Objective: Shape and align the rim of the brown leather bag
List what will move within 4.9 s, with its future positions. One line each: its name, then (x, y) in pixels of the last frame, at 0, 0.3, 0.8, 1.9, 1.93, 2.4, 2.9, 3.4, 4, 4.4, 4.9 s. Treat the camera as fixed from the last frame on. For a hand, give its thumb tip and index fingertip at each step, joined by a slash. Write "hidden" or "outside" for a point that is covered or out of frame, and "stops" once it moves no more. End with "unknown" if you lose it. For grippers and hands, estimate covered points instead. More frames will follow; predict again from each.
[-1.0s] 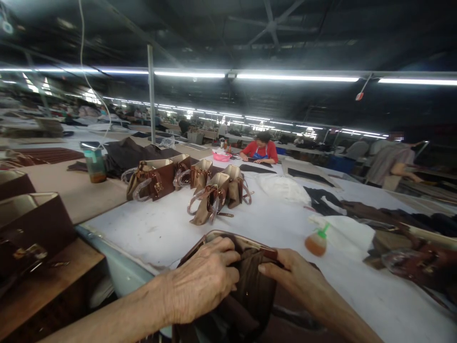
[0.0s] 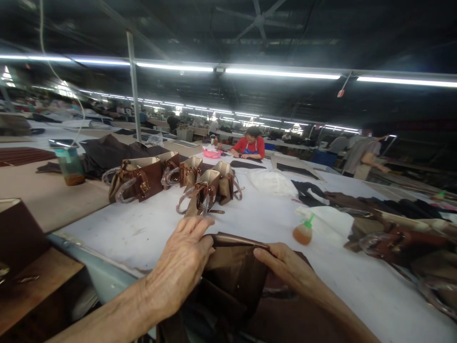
brown leather bag: (227, 286) (226, 286) (219, 284) (210, 277) (210, 278) (212, 277) stops
left hand: (208, 245)/(207, 255) (217, 253)/(215, 256) (207, 255)/(215, 246) (203, 233)/(198, 243) (202, 233)/(198, 243) (204, 235)/(200, 245) (200, 235)/(198, 241) (197, 235)/(198, 239) (202, 232)/(200, 237) stops
right hand: (254, 251)/(264, 271) (256, 256)/(253, 262) (251, 244)/(248, 252) (239, 252)/(240, 231) (237, 256)/(240, 231) (242, 238)/(244, 243) (241, 234)/(243, 242) (241, 233)/(240, 239) (225, 239)/(228, 229) (231, 233)/(230, 233) (226, 230)/(229, 234)

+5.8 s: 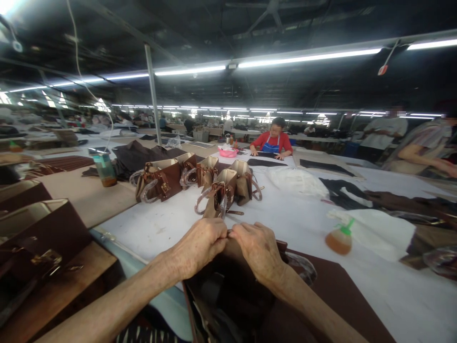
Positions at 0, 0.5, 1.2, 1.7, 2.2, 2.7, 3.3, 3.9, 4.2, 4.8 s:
brown leather bag: (231, 286) (226, 288) (224, 287) (229, 292) (251, 308) (246, 312) (244, 309) (245, 306) (245, 303) (236, 275)
left hand: (222, 240)/(219, 247) (215, 250)/(224, 224) (211, 241)/(218, 241) (213, 243)/(221, 245) (207, 283)/(223, 234) (217, 247)/(235, 244) (239, 253)/(236, 250) (240, 248)/(237, 251) (238, 254)/(239, 251) (237, 246)/(239, 251)
right hand: (232, 232)/(237, 242) (228, 232)/(234, 240) (228, 234)/(233, 241) (228, 237)/(229, 241) (241, 239)/(246, 253) (260, 249)/(266, 265) (260, 245)/(266, 260) (252, 245)/(254, 255) (251, 241)/(256, 256) (248, 245)/(249, 252)

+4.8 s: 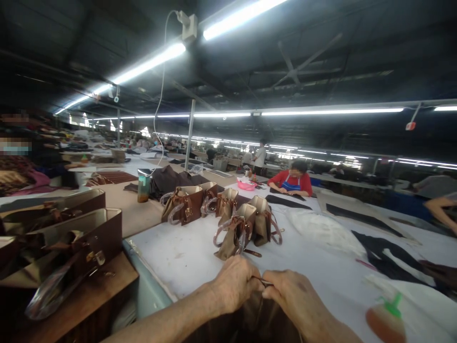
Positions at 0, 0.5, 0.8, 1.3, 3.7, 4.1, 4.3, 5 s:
brown leather bag: (257, 319) (257, 332) outside outside outside outside outside outside
left hand: (260, 286)/(260, 292) (262, 287)/(262, 287) (244, 311)/(247, 267) (215, 288)/(229, 289) (246, 286)/(249, 286) (247, 289)/(249, 292) stops
right hand: (270, 289)/(270, 298) (264, 284)/(269, 299) (265, 292)/(271, 302) (279, 297)/(289, 308) (284, 302)/(292, 314) (279, 306)/(289, 315) (271, 295)/(270, 301) (268, 300)/(284, 310)

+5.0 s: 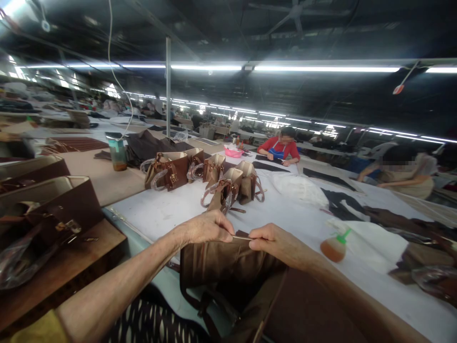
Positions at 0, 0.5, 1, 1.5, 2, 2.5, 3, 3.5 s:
brown leather bag: (256, 291) (255, 290) (250, 288) (247, 287) (248, 288) (249, 290) (246, 292) (216, 262)
left hand: (231, 241)/(232, 244) (233, 241)/(235, 244) (237, 236)/(233, 231) (215, 248)/(217, 244) (217, 243)/(217, 242) (217, 241)/(219, 244) (210, 263)/(211, 237) (214, 250)/(214, 248)
right hand: (252, 246)/(265, 252) (244, 240)/(248, 249) (239, 240)/(245, 251) (238, 239)/(247, 250) (239, 240)/(245, 251) (229, 238)/(237, 248) (225, 239)/(235, 253) (225, 239)/(230, 250)

